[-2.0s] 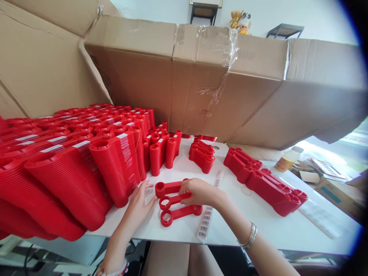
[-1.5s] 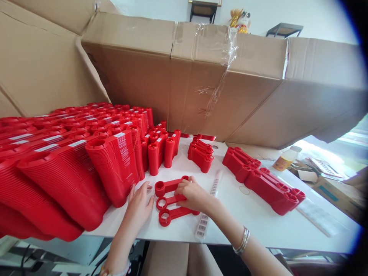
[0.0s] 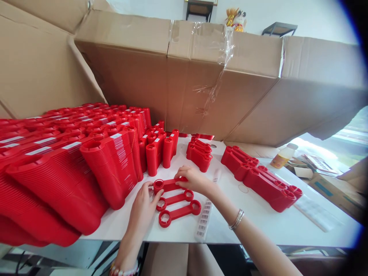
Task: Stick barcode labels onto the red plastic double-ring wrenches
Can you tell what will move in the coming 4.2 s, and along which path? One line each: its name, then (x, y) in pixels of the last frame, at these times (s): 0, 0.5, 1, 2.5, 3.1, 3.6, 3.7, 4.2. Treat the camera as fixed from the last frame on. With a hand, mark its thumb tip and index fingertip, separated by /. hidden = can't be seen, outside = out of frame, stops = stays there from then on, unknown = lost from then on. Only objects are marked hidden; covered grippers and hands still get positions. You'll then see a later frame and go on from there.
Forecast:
stack of smaller red double-ring wrenches: (171, 185) (171, 185) (171, 185) (172, 178) (173, 176) (173, 188) stops
stack of smallest red double-ring wrenches: (171, 188) (171, 188) (171, 188) (172, 181) (172, 169) (173, 175) stops
left hand: (160, 188)/(155, 185) (153, 196)/(148, 201) (165, 215)/(164, 215) (157, 193)/(155, 187) (156, 193)/(155, 187) (150, 194)/(154, 187) stops
right hand: (177, 183)/(175, 182) (180, 200)/(178, 198) (182, 201)/(180, 198) (175, 180)/(177, 179) (177, 172)/(177, 172) (177, 191)/(174, 188) (175, 183)/(172, 180) (175, 175)/(174, 173)

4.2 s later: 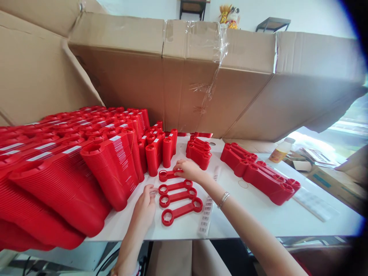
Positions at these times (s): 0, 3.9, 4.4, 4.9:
white strip of barcode labels: (209, 202) (210, 195) (221, 201) (230, 204)
right hand: (175, 174)/(174, 173) (210, 188)/(214, 179) (220, 195)/(220, 187) (231, 179)/(224, 181)

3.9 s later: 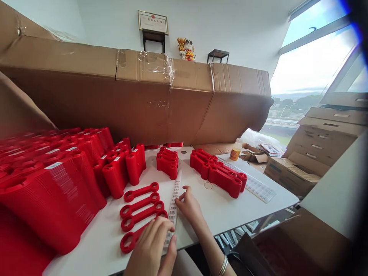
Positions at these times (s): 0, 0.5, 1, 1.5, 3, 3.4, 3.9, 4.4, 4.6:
white strip of barcode labels: (174, 207) (172, 211) (173, 212) (181, 219) (193, 215) (195, 217) (192, 220) (194, 223) (193, 225)
right hand: (178, 199)/(182, 189) (175, 205)/(179, 196) (175, 187)/(175, 190) (186, 191)/(183, 191) (211, 187)/(210, 184) (215, 186)/(214, 183) (210, 187)/(208, 186) (210, 187)/(208, 183) (209, 188)/(206, 186)

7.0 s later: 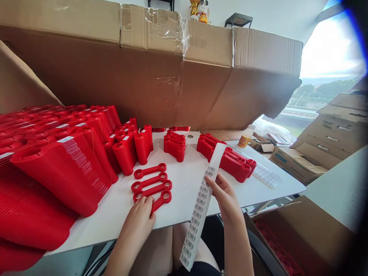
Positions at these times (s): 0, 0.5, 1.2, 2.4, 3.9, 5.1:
stack of large red double-ring wrenches: (155, 205) (148, 201) (163, 109) (185, 104) (184, 100) (182, 102)
white strip of barcode labels: (201, 205) (222, 184) (187, 154) (188, 134) (184, 136) (183, 136)
left hand: (149, 211)/(154, 205) (152, 205)/(154, 201) (165, 123)/(163, 132) (190, 127)/(191, 127) (177, 110)/(174, 117) (177, 112)/(175, 118)
right hand: (206, 176)/(203, 173) (217, 163)/(216, 164) (178, 146)/(163, 128) (202, 100)/(202, 117) (199, 101)/(201, 119) (198, 101)/(203, 120)

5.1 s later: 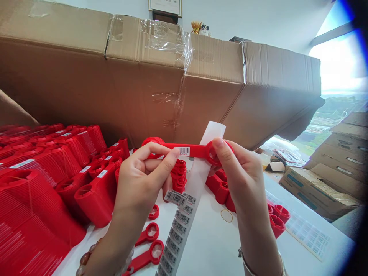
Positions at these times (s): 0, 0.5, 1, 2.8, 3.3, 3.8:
white strip of barcode labels: (186, 208) (185, 207) (184, 205) (195, 196) (217, 208) (217, 211)
small barcode label: (183, 151) (181, 151) (184, 144) (193, 158) (210, 185) (203, 187)
small barcode label: hidden hidden (81, 105) (176, 140) (176, 144) hidden
small barcode label: (175, 198) (179, 187) (125, 126) hidden hidden hidden
left hand: (176, 151)/(172, 163) (180, 149)/(169, 163) (133, 138)/(90, 124) (158, 155)/(165, 152) (149, 162)/(152, 154) unknown
right hand: (213, 138)/(221, 169) (207, 141)/(214, 169) (212, 134)/(209, 156) (207, 153)/(204, 157) (211, 152)/(215, 161) (214, 158)/(217, 167)

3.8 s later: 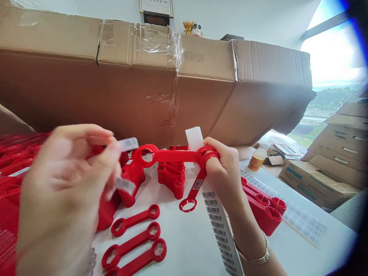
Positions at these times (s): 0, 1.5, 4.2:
stack of large red double-ring wrenches: (177, 156) (178, 159) (180, 165)
small barcode label: (198, 184) (190, 188) (197, 190)
small barcode label: hidden (172, 159) (188, 186)

